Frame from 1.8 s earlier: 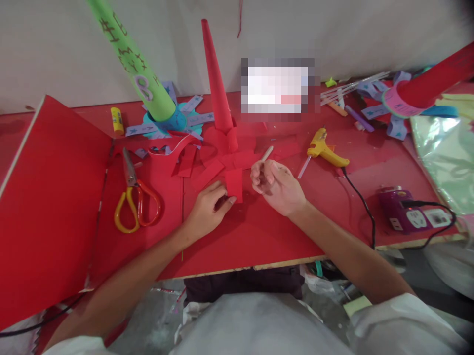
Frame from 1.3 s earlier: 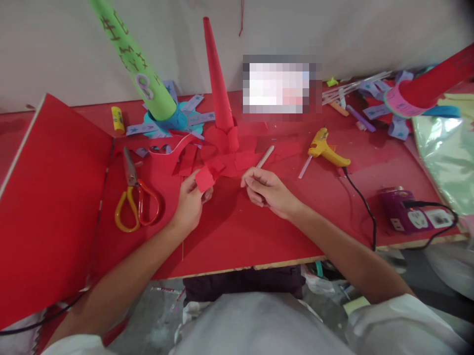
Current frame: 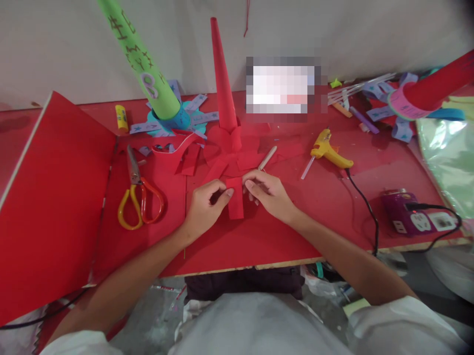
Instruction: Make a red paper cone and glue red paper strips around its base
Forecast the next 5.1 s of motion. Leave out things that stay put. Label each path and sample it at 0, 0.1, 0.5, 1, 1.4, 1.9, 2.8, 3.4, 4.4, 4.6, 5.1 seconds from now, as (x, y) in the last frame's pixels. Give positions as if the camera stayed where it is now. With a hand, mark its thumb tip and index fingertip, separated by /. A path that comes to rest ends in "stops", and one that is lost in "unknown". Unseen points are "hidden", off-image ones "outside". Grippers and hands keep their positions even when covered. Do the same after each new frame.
red paper strip: (236, 198) (237, 199) (236, 199) (235, 197) (232, 195) (240, 177) (239, 174) (237, 172) (253, 185) stops
left hand: (231, 190)/(224, 201) (233, 192)/(225, 202) (233, 191)/(224, 202) (231, 189)/(223, 200) (228, 186)/(221, 198) (237, 197)/(233, 205) (233, 195)/(229, 203) (235, 195)/(231, 203) (236, 195)/(236, 201) (239, 198)/(236, 205) (235, 196)/(229, 209)
right hand: (244, 182)/(243, 187) (245, 180)/(244, 185) (250, 177)/(254, 188) (257, 172)/(266, 196) (233, 198)/(245, 202) (237, 192)/(242, 195) (234, 194)/(245, 201) (236, 195)/(247, 203) (242, 191)/(243, 201) (241, 190)/(243, 202) (242, 187)/(246, 202)

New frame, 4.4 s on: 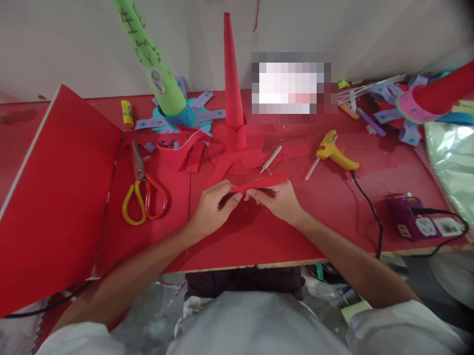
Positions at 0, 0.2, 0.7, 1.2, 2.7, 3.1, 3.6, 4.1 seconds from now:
red paper strip: (258, 183) (256, 184) (256, 183) (252, 179) (247, 180) (232, 184) (239, 184) (242, 194)
left hand: (240, 193)/(240, 199) (243, 196)/(239, 203) (239, 194)/(233, 207) (241, 195)/(234, 204) (242, 192)/(238, 194) (232, 182)/(222, 192) (237, 189)/(230, 197) (241, 194)/(230, 201)
right hand: (247, 189)/(247, 200) (246, 188)/(247, 200) (247, 186)/(250, 200) (247, 186)/(250, 196) (247, 189)/(248, 196) (267, 183)/(265, 208) (256, 180)/(256, 184) (249, 187)/(259, 202)

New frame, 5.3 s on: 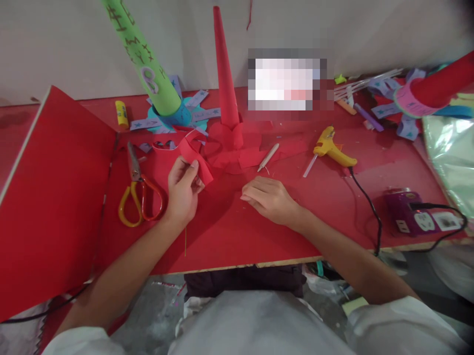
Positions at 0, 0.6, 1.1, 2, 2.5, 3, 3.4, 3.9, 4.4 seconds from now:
red paper strip: (196, 163) (227, 176) (227, 180) (231, 183) (222, 176) (213, 167) (200, 163) (176, 53) (207, 55)
scissors with yellow and red handles: (137, 181) (137, 181) (137, 181) (126, 184) (201, 180) (233, 180) (227, 185) (250, 174) (252, 174)
left hand: (204, 162)/(194, 169) (227, 183)/(216, 190) (225, 183)/(216, 188) (226, 188)/(219, 190) unknown
right hand: (241, 197)/(245, 202) (216, 214)/(200, 218) unknown

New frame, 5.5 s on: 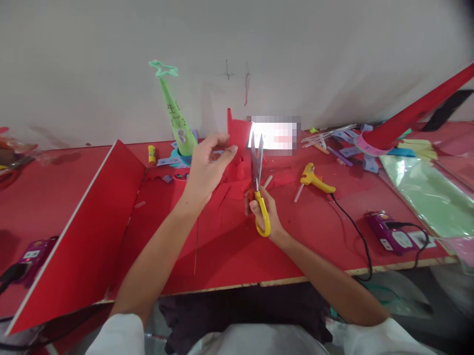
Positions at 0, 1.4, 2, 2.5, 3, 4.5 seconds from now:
red paper strip: (238, 135) hidden (245, 144) (247, 159) (226, 141) (224, 139)
right hand: (251, 202)/(249, 199) (252, 197)/(252, 195) (252, 197)/(251, 196) (251, 197)/(252, 196) (245, 200)/(249, 202) (239, 203)/(248, 204)

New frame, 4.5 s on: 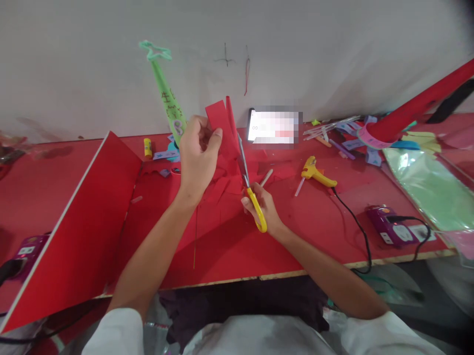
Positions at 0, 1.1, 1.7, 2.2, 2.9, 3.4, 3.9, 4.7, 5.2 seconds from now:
red paper strip: (222, 129) (223, 129) (221, 128) (220, 127) (220, 127) (224, 130) (238, 142) (243, 148) (243, 148)
left hand: (229, 125)/(214, 135) (229, 126)/(215, 136) (227, 125)/(214, 136) (227, 124)/(215, 135) (225, 125)/(214, 135) (230, 126)/(216, 137) (243, 136)/(230, 145) (250, 143)/(236, 154) (251, 141)/(236, 152)
right hand: (239, 197)/(247, 198) (240, 198)/(247, 198) (239, 200)/(247, 198) (239, 199)/(247, 198) (236, 200)/(249, 199) (242, 199)/(248, 198) (246, 198)/(244, 195) (251, 197)/(248, 194) (249, 195)/(251, 197)

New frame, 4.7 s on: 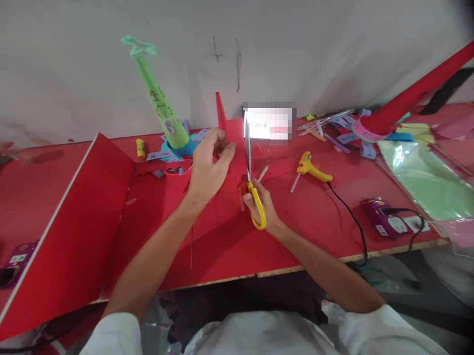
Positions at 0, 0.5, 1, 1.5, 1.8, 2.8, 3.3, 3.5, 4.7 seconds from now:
red paper strip: (235, 146) (234, 146) (234, 146) (232, 147) (229, 148) (232, 153) (230, 151) (221, 144) (218, 140)
left hand: (241, 141)/(227, 152) (242, 139)/(227, 150) (241, 141)/(227, 152) (235, 133)/(223, 148) (237, 133)/(218, 154) (238, 139)/(219, 155) (233, 134)/(218, 151) (225, 127)/(210, 148) (220, 127)/(207, 146)

